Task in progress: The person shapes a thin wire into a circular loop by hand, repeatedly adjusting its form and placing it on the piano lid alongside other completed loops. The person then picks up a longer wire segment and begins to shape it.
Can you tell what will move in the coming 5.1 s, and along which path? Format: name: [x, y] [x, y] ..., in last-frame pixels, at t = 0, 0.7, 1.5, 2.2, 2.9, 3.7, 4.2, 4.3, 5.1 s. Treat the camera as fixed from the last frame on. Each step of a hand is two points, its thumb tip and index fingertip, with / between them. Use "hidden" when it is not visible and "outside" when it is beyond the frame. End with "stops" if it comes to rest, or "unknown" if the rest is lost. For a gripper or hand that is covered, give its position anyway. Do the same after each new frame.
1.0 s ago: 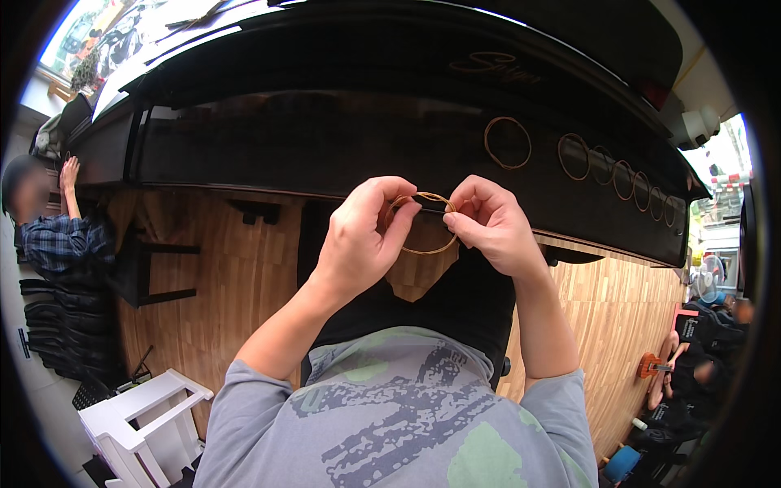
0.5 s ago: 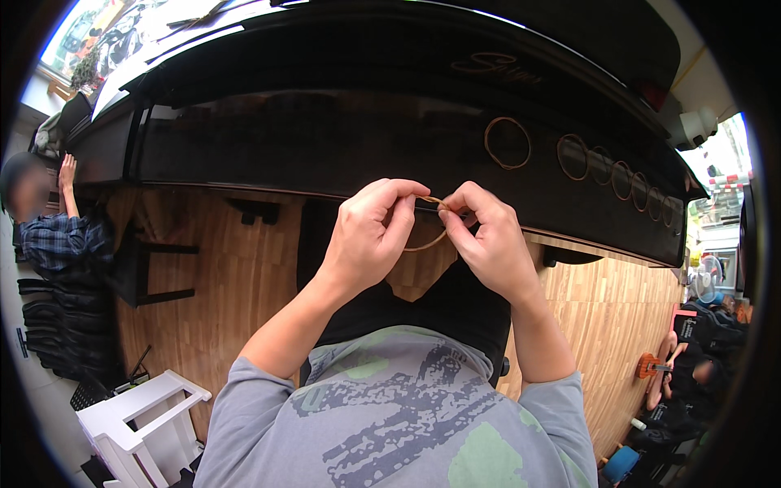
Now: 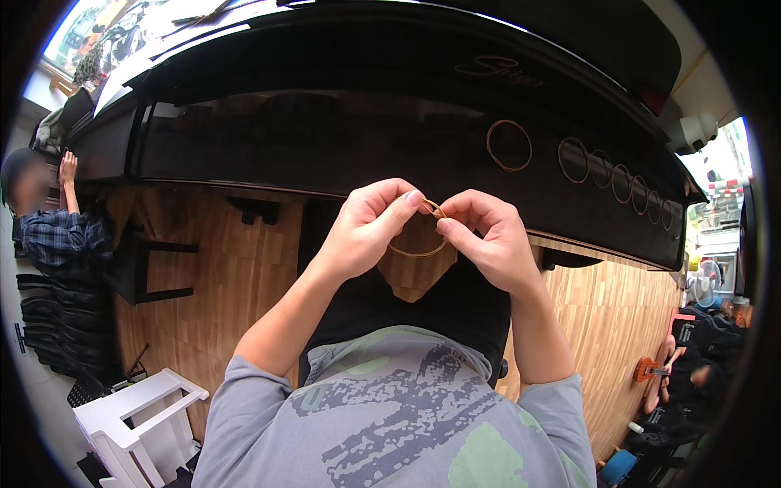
coiled copper wire loop: [417, 227] [452, 138] [443, 136] [449, 124] [455, 142] stops
left hand: [413, 195]/[428, 200] [411, 179]/[400, 145] [436, 171]/[418, 109] [463, 148]/[442, 92] [451, 172]/[449, 146] [441, 178]/[434, 162] [193, 44]/[184, 41] [199, 30]/[192, 30] [242, 36]/[255, 33]
right hand: [443, 220]/[441, 219] [462, 169]/[464, 157] [463, 144]/[465, 133] [530, 197]/[538, 184] [508, 171]/[515, 162] [520, 172]/[533, 164] [523, 174]/[534, 169] stops

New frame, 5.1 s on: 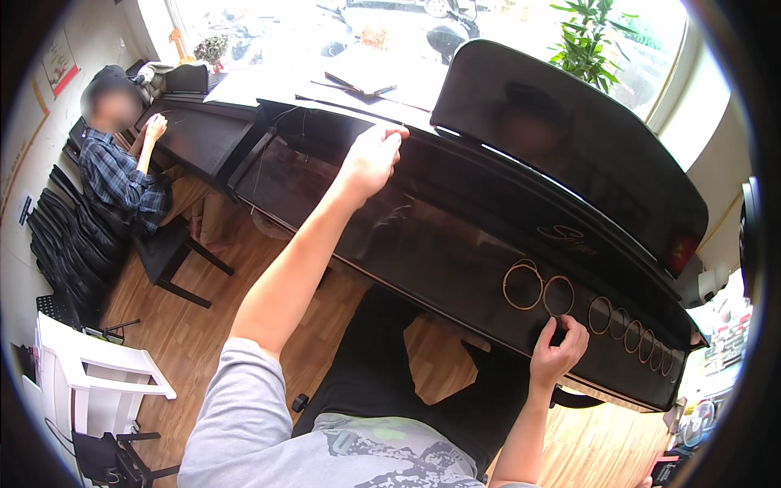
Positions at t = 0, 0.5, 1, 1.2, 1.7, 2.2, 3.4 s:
long copper wire: [397, 123] [398, 139] [403, 175] [397, 182] [395, 206] [400, 208] [374, 156]
left hand: [398, 137]/[405, 137] [399, 167]/[406, 170] [392, 226]/[404, 240] [390, 243]/[399, 260] [399, 306]/[406, 323] [399, 326]/[404, 344] [367, 178]/[379, 171]
right hand: [557, 321]/[565, 318] [557, 319]/[563, 318] [556, 319]/[563, 317] [557, 322]/[563, 322] [411, 297]/[424, 279] [399, 258]/[395, 272] [362, 250]/[376, 252]

